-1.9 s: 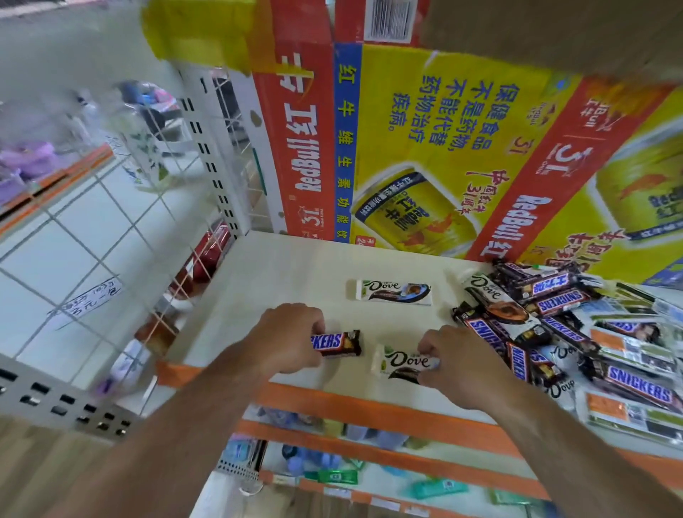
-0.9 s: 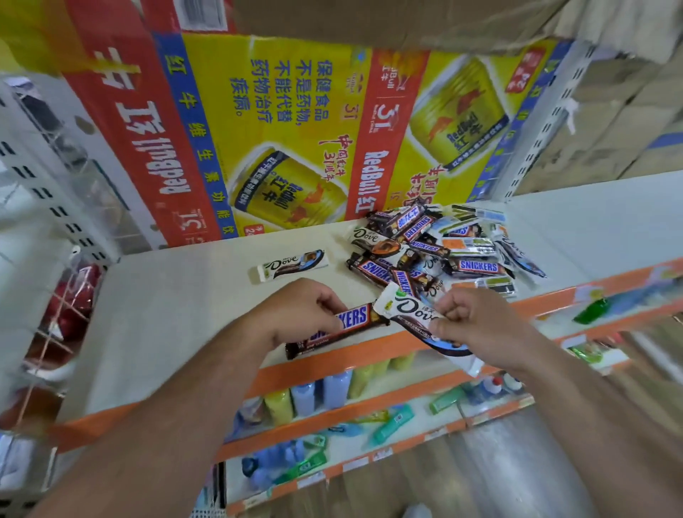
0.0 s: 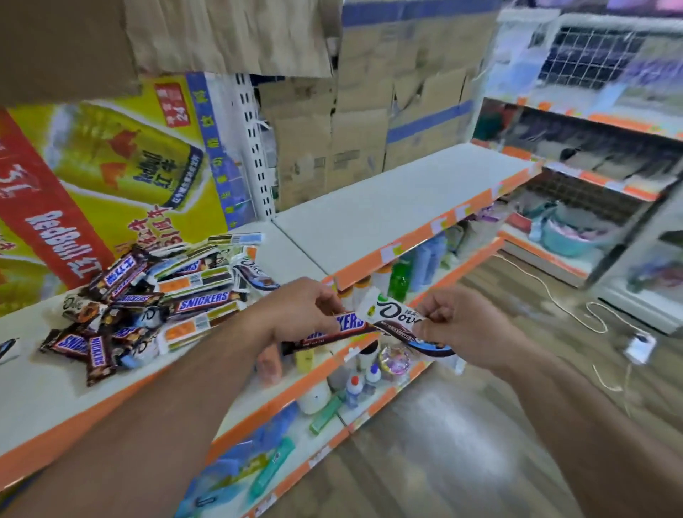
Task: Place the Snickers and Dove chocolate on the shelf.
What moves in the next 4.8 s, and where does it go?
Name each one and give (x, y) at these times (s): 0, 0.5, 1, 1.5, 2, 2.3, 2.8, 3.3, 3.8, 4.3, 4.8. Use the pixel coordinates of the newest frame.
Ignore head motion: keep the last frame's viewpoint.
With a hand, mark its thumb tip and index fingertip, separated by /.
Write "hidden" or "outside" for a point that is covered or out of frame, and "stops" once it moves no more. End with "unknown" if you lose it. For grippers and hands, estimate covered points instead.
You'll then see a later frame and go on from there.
brown Snickers bar: (331, 330) (434, 251) (487, 206) (512, 178) (475, 165) (460, 167) (456, 171) (450, 173) (444, 173) (431, 169) (428, 169)
white and blue Dove bar: (411, 328) (496, 261) (541, 212) (554, 183) (512, 164) (488, 158) (457, 161) (449, 164) (457, 157) stops
left hand: (341, 328)/(347, 317) (445, 244)/(451, 239) (501, 197)/(506, 194) (528, 168)/(529, 164) (488, 154)/(489, 151) (475, 153)/(477, 152) (470, 158)/(470, 156) (463, 159)/(462, 157) (456, 159)/(456, 157) (443, 161)/(439, 157) (440, 162)/(432, 156)
right hand: (412, 333)/(416, 326) (504, 255)/(511, 252) (552, 203)/(559, 200) (573, 170)/(579, 168) (527, 149)/(530, 148) (504, 143)/(506, 141) (473, 146)/(475, 144) (469, 149)/(461, 148) (478, 148)/(471, 146) (480, 152)/(475, 148) (480, 155)/(476, 150)

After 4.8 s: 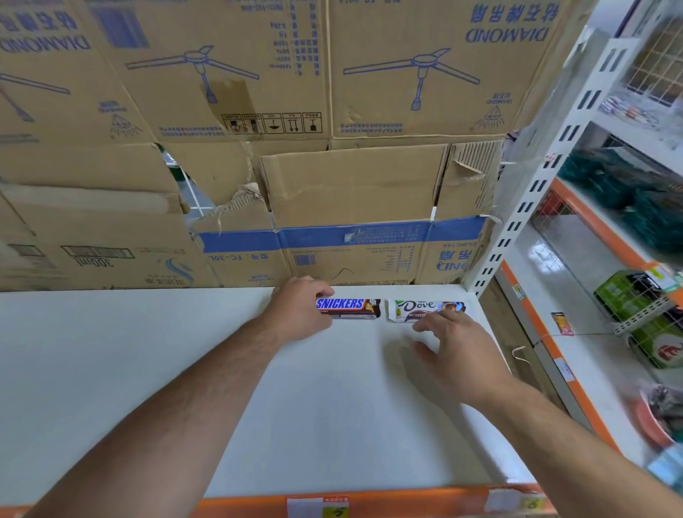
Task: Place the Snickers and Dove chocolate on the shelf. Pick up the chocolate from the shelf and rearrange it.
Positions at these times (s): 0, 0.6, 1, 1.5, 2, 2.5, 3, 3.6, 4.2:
left hand: (331, 317)/(334, 294) (343, 337)/(339, 301) (317, 400)/(318, 350) outside/(188, 501) outside outside outside outside outside
right hand: (419, 352)/(419, 335) (382, 368)/(385, 327) (351, 423)/(361, 364) outside/(254, 510) outside outside outside outside outside

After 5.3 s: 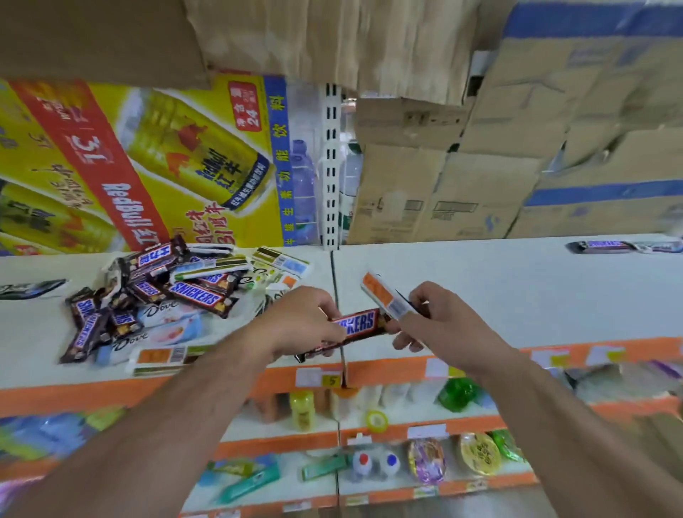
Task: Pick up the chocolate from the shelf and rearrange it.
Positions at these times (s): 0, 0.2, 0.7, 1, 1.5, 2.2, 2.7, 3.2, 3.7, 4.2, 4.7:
brown Snickers bar: (344, 331) (438, 346) (612, 365) (653, 336) (666, 276) outside outside outside (679, 263) (664, 258) (633, 253)
white and orange Dove bar: (392, 301) (487, 326) (653, 354) outside outside outside outside (677, 247) stops
left hand: (339, 335)/(340, 326) (437, 350)/(432, 339) (636, 373)/(600, 357) (649, 337)/(656, 334) (665, 277)/(668, 273) outside/(679, 264) outside outside (673, 263)/(682, 257) (644, 255)/(652, 250) (602, 249)/(606, 240)
right hand: (396, 316)/(409, 315) (497, 365)/(514, 347) outside outside outside outside outside outside outside outside/(682, 254) (654, 251)/(655, 250)

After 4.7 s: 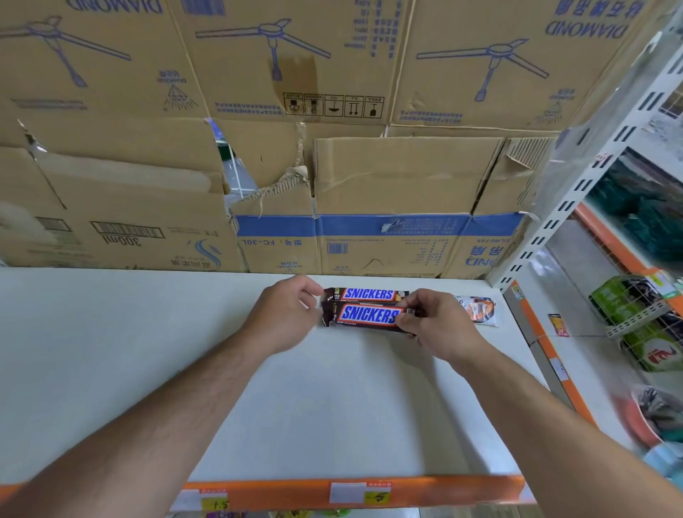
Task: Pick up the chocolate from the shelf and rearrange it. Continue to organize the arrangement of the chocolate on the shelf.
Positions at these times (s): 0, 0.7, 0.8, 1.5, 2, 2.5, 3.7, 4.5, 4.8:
brown Snickers bar: (368, 315) (364, 307) (363, 305) stops
left hand: (312, 307)/(323, 295) (308, 312)/(315, 301) (308, 314)/(316, 302) (307, 364)/(312, 315) (147, 510)/(140, 428) outside outside outside outside
right hand: (398, 315)/(398, 314) (394, 298)/(396, 301) (393, 297)/(395, 300) (330, 381)/(341, 335) (183, 512)/(188, 429) outside outside outside outside

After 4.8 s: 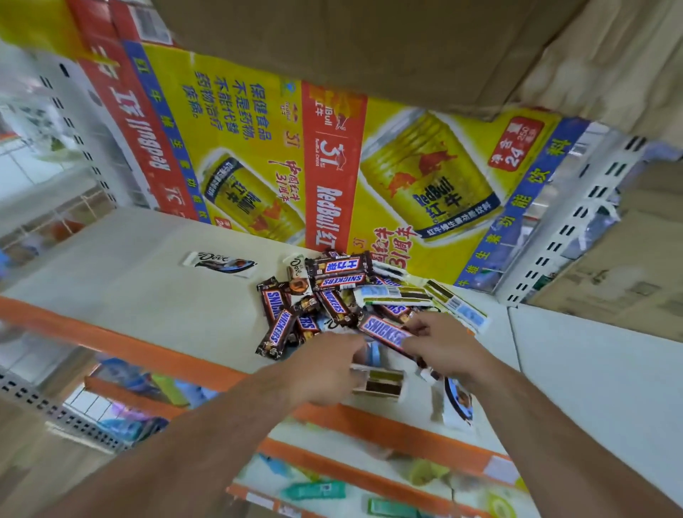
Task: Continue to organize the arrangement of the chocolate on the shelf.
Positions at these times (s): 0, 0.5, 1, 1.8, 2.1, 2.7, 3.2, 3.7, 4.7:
brown Snickers bar: (392, 336) (476, 363) outside outside outside outside outside outside outside
white and orange Dove bar: (366, 380) (428, 393) (619, 504) outside outside outside outside outside outside
left hand: (370, 372)/(367, 361) (440, 393)/(438, 386) (640, 517)/(640, 504) outside outside outside outside outside outside
right hand: (401, 343)/(401, 334) (503, 384)/(501, 378) outside outside outside outside outside outside outside

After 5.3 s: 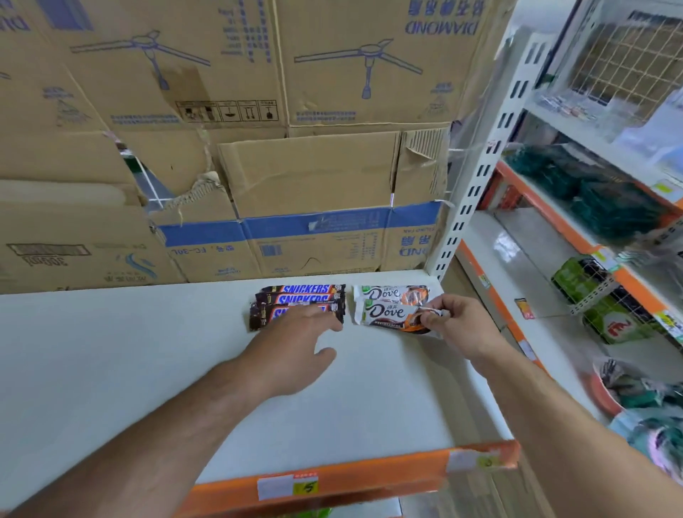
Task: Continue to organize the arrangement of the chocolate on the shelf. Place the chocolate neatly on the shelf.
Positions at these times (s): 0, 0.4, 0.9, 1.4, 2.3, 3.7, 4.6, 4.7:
white and orange Dove bar: (399, 316) (392, 303) (395, 297) (395, 297) hidden hidden hidden hidden
left hand: (336, 344)/(345, 319) (355, 345)/(356, 319) (310, 370)/(301, 332) (17, 511)/(21, 438) outside outside outside outside
right hand: (423, 315)/(425, 319) (418, 301)/(422, 298) (351, 352)/(352, 322) (54, 503)/(72, 430) outside outside outside outside

